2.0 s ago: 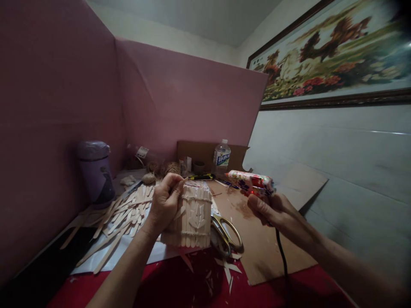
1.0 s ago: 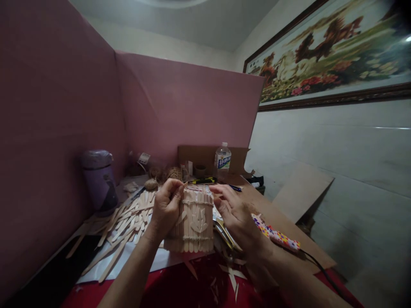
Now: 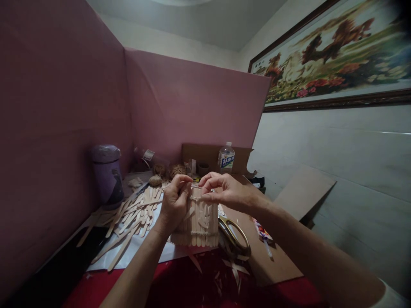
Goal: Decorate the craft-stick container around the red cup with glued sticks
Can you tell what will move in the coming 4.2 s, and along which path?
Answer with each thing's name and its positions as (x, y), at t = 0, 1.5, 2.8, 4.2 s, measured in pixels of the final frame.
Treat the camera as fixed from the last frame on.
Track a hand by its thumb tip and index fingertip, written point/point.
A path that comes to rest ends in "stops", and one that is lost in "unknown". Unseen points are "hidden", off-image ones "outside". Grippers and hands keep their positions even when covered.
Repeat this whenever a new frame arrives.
left hand: (191, 185)/(192, 185) (191, 185)/(193, 185) (184, 180)/(182, 180) (199, 198)/(197, 188)
right hand: (200, 197)/(206, 201) (205, 200)/(201, 204) (211, 190)/(205, 188) (206, 200)/(205, 187)

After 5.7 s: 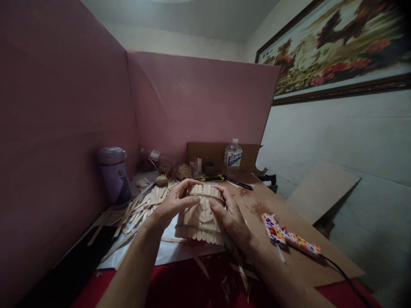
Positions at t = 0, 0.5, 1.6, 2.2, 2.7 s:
craft-stick container with red cup inside: (200, 214) (199, 214) (199, 212) (201, 213) (198, 198)
left hand: (201, 199)/(201, 187) (202, 196)/(202, 187) (199, 194)/(200, 187) (200, 188)/(204, 187) (190, 183)/(192, 177)
right hand: (211, 199)/(211, 186) (213, 199)/(211, 186) (209, 204)/(214, 182) (211, 196)/(216, 181) (222, 192)/(215, 187)

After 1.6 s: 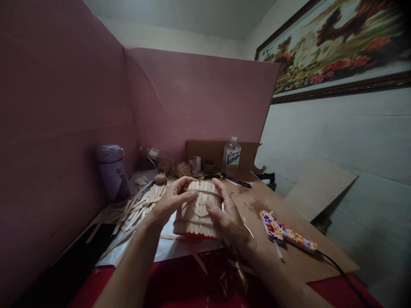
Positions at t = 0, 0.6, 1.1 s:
craft-stick container with red cup inside: (198, 210) (200, 211) (197, 196)
left hand: (198, 192)/(198, 185) (199, 186)/(202, 185) (189, 181)/(191, 175)
right hand: (207, 201)/(212, 179) (210, 193)/(215, 179) (221, 190)/(214, 185)

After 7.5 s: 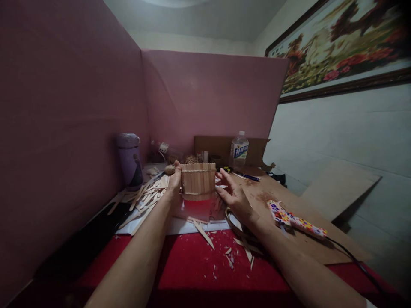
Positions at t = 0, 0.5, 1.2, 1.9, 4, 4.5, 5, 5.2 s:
right hand: (217, 187)/(219, 167) (218, 184)/(223, 168) (217, 185)/(220, 170) (218, 188)/(218, 172) (214, 191)/(215, 170) (215, 190)/(218, 169) (215, 189)/(219, 168) (210, 194)/(213, 174)

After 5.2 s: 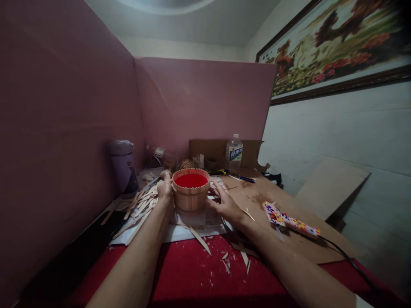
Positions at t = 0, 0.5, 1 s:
craft-stick container with red cup inside: (191, 191) (202, 181) (204, 176)
left hand: (168, 172)/(175, 178) (181, 174)/(181, 171) (184, 170)/(199, 165)
right hand: (205, 199)/(209, 178) (208, 194)/(212, 178) (207, 194)/(216, 170)

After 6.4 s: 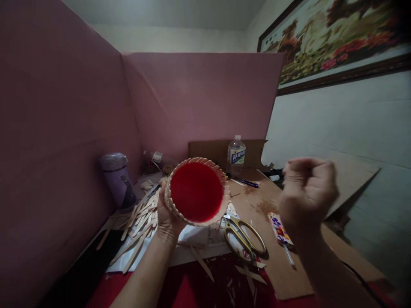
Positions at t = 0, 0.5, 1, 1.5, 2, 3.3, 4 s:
craft-stick container with red cup inside: (196, 192) (185, 184) (188, 184) (184, 185) (181, 185) (195, 195) (192, 200)
left hand: (166, 183)/(183, 174) (159, 182)/(179, 174) (162, 183)/(178, 174) (158, 183)/(174, 175) (156, 183)/(173, 177) (156, 182)/(165, 182) (158, 184)/(163, 185)
right hand: (299, 162)/(293, 166) (287, 164)/(283, 163) (210, 193)/(207, 194) (281, 150)/(288, 152) (262, 161)/(264, 166) (208, 197)/(208, 200) (219, 192)/(217, 194)

